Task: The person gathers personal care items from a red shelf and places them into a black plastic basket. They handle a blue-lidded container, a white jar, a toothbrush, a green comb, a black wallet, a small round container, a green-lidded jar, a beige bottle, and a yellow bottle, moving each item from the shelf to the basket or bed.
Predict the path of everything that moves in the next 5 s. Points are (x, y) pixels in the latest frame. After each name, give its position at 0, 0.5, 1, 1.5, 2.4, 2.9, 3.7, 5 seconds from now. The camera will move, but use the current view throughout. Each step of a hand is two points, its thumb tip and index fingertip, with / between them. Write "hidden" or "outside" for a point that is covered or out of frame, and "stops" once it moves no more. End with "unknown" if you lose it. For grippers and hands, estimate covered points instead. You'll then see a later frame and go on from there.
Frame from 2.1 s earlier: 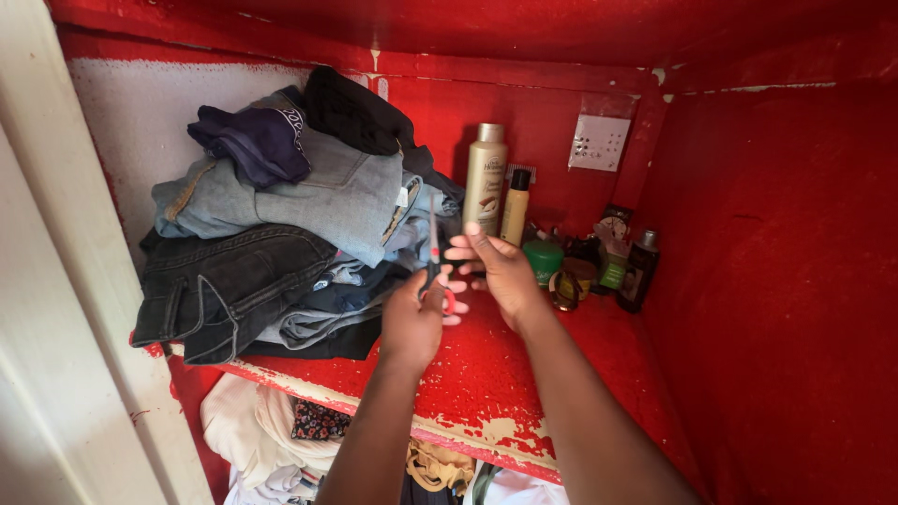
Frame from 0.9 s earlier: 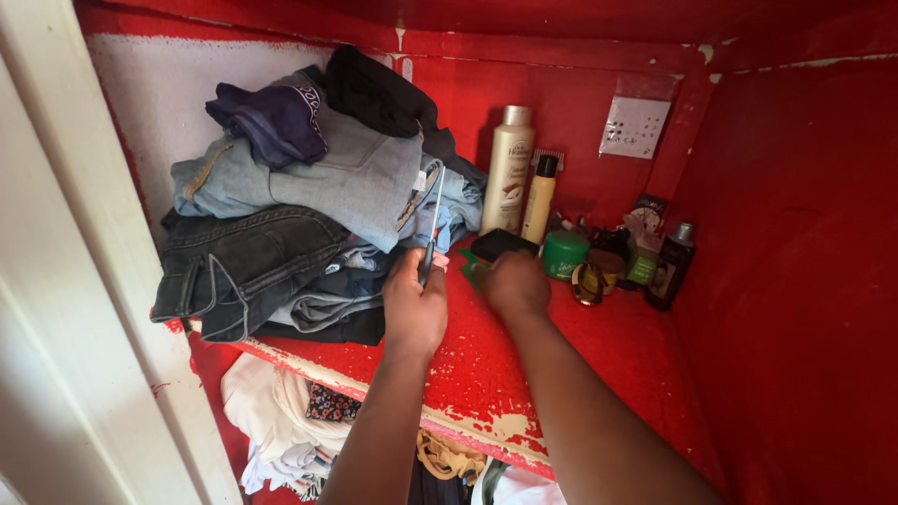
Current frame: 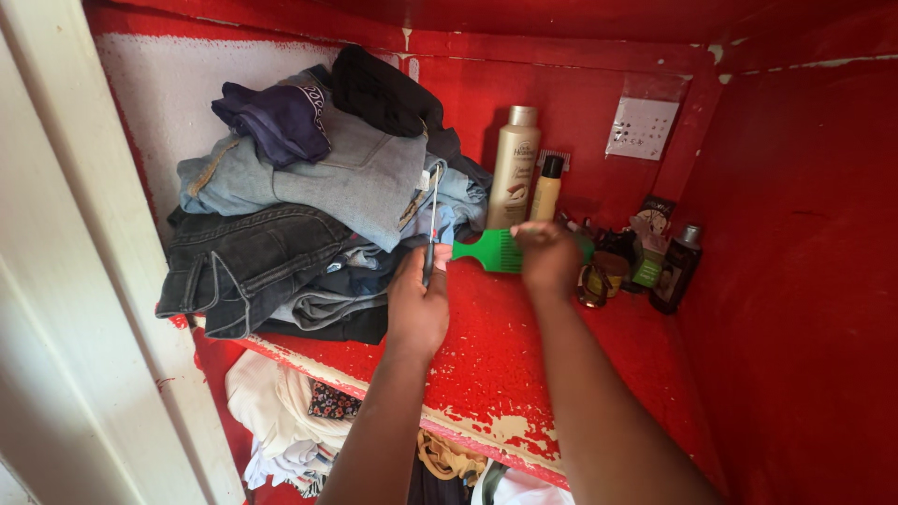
red-handled scissors: (429, 250) (445, 259) (453, 261) hidden hidden hidden hidden hidden
green afro comb: (491, 251) (478, 268) (465, 242) (444, 240) (438, 233) (425, 247) hidden outside
flat black square lid: (502, 245) (502, 245) (502, 245) (506, 239) (499, 243) (488, 294) outside outside
left hand: (441, 260)/(443, 252) (464, 270)/(460, 257) (469, 278)/(454, 256) (457, 275)/(459, 275) (468, 265)/(449, 263) (448, 286)/(439, 280) outside outside
right hand: (515, 228)/(523, 231) (485, 226)/(489, 222) (514, 212)/(509, 233) (485, 276)/(502, 259) (514, 282)/(502, 276) (526, 304)/(507, 307) outside outside

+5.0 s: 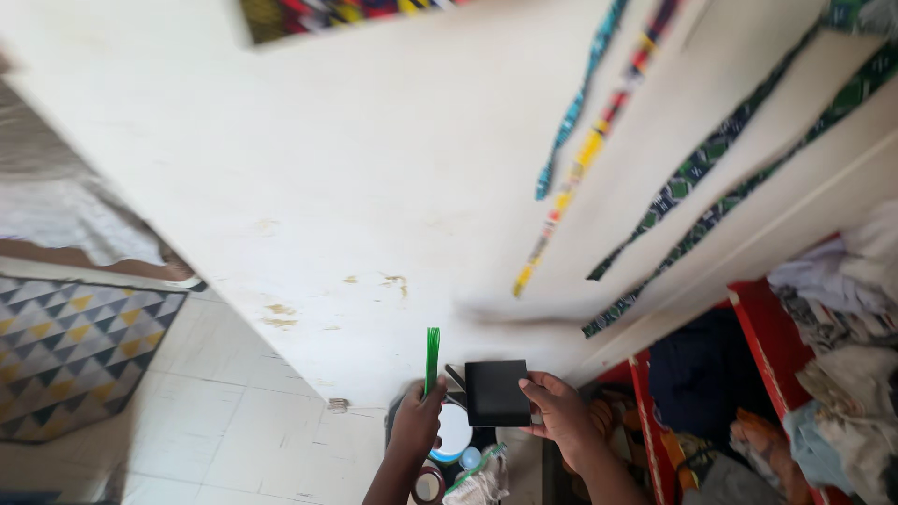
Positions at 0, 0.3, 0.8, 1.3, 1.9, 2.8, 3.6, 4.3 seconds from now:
green afro comb: (431, 363) (464, 361) (451, 402) (446, 394) (432, 405) (427, 415) (428, 413) (411, 441)
flat black square lid: (498, 393) (524, 384) (504, 399) (489, 386) (507, 377) (509, 376) (496, 398) (516, 397)
left hand: (444, 378)/(443, 398) (474, 389)/(481, 389) (469, 416)/(470, 414) (458, 410)/(459, 409) (444, 424)/(443, 418) (441, 434)/(441, 428) (443, 427)/(443, 425) (427, 459)/(424, 451)
right hand: (522, 380)/(516, 383) (549, 386)/(546, 389) (521, 408)/(520, 412) (508, 397)/(507, 403) (519, 397)/(517, 403) (527, 392)/(531, 382) (506, 394)/(508, 391) (529, 395)/(528, 399)

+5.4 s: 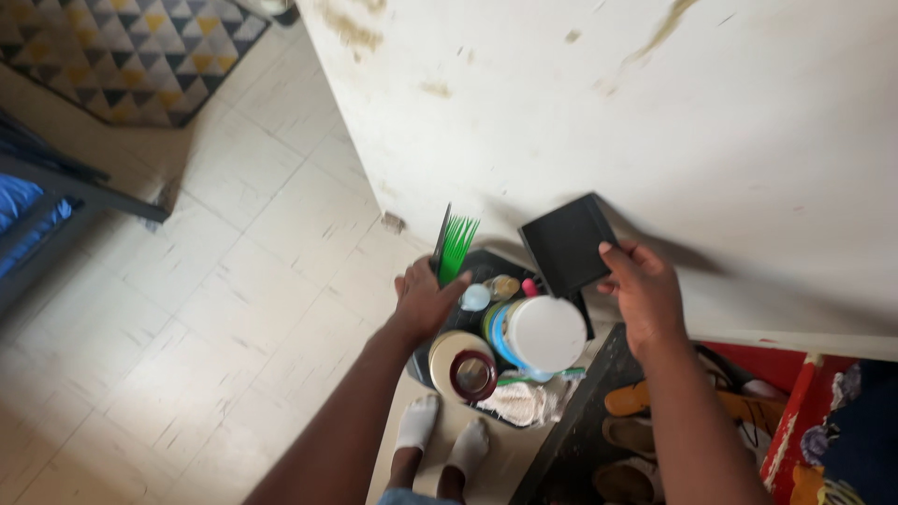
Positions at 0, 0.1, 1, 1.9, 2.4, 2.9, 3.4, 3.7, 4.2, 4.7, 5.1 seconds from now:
red-handled scissors: (439, 250) (437, 241) (472, 238) (444, 280) stops
green afro comb: (455, 252) (452, 245) (478, 252) (503, 260) stops
flat black square lid: (571, 244) (555, 241) (564, 232) (572, 233) (584, 242) (579, 253) (568, 264) (565, 273) (617, 374) (619, 373) hidden
black box of cosmetics: (564, 296) (564, 296) (564, 296) (564, 296) (564, 296) (556, 327) (588, 331) (655, 365) (682, 377) (727, 373) (713, 348)
left hand: (469, 281)/(434, 259) (462, 261)/(428, 251) (465, 255)/(459, 233) (489, 215)/(492, 211) (554, 242)/(554, 234) (554, 240)/(546, 241) (543, 257)/(532, 255) (554, 277)/(528, 258) (615, 358)/(614, 341) (602, 327)/(636, 337) (572, 288)/(625, 309)
right hand: (604, 245)/(599, 252) (586, 240)/(581, 244) (595, 223)/(583, 233) (610, 227)/(600, 234) (598, 305)/(607, 304) (570, 341)/(567, 338) (610, 352)/(599, 352) (683, 398)/(667, 397) (721, 402)/(696, 395) (725, 393)/(703, 389) (700, 368)/(670, 361)

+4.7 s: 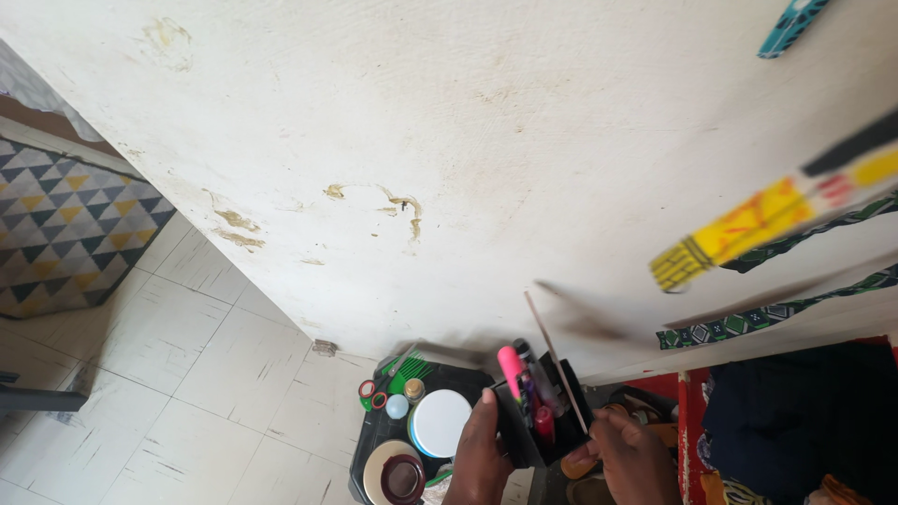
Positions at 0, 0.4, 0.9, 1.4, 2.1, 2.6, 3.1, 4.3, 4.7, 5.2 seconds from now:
black box of cosmetics: (547, 410) (510, 403) (501, 385) (534, 397) (473, 372) (457, 392) (447, 395) hidden hidden hidden
left hand: (486, 394)/(516, 393) (454, 371)/(498, 375) (453, 366)/(494, 369) (433, 359)/(456, 359) (422, 330)/(442, 334) (403, 359)/(424, 360) (366, 358)/(395, 354) unknown
right hand: (598, 416)/(591, 416) (562, 405)/(548, 404) (541, 396)/(537, 390) (575, 416)/(562, 412) (501, 399)/(495, 394) (489, 420)/(487, 417) (516, 415)/(511, 407) unknown

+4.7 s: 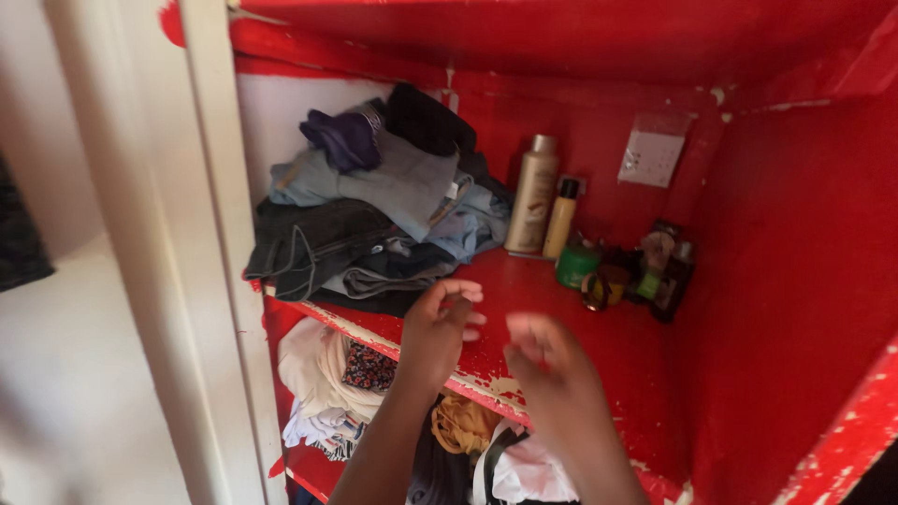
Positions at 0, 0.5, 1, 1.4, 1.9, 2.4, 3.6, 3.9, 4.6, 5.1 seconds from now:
round-faced wristwatch: (595, 292) (559, 274) (524, 258) (465, 262) (460, 263) (457, 266) hidden hidden hidden hidden
small yellow jar with brown lid: (613, 283) (613, 283) (613, 283) (613, 283) hidden hidden (443, 280) (443, 287) outside outside
left hand: (467, 300)/(478, 291) (457, 303)/(458, 294) (484, 288)/(478, 274) (469, 278)/(468, 262) (461, 265)/(469, 261) (463, 266)/(472, 268) (404, 245)/(434, 247) (409, 249)/(428, 247) outside/(220, 485) outside
right hand: (513, 354)/(516, 326) (555, 257)/(608, 260) (539, 260)/(528, 251) (482, 267)/(467, 256) (602, 261)/(628, 253) (586, 272)/(601, 270) (452, 290)/(452, 257) (455, 292)/(457, 263) outside outside

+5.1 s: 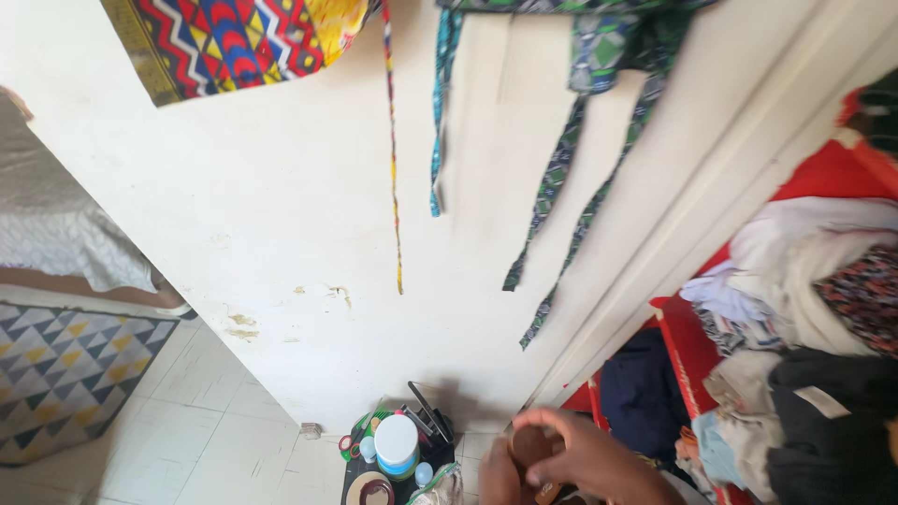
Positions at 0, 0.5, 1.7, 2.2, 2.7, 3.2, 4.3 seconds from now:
round-faced wristwatch: hidden (445, 497) outside (438, 490) (460, 424) (435, 409) hidden
small yellow jar with brown lid: (532, 446) (471, 476) (394, 436) stops
left hand: (500, 436)/(527, 440) (438, 498)/(446, 490) outside (433, 504)/(436, 490) outside outside (476, 397)/(485, 390)
right hand: (533, 473)/(514, 425) (469, 490)/(466, 462) (429, 479)/(435, 445) (439, 479)/(441, 486) (463, 427)/(464, 429) (453, 421)/(445, 413) (542, 423)/(534, 404)

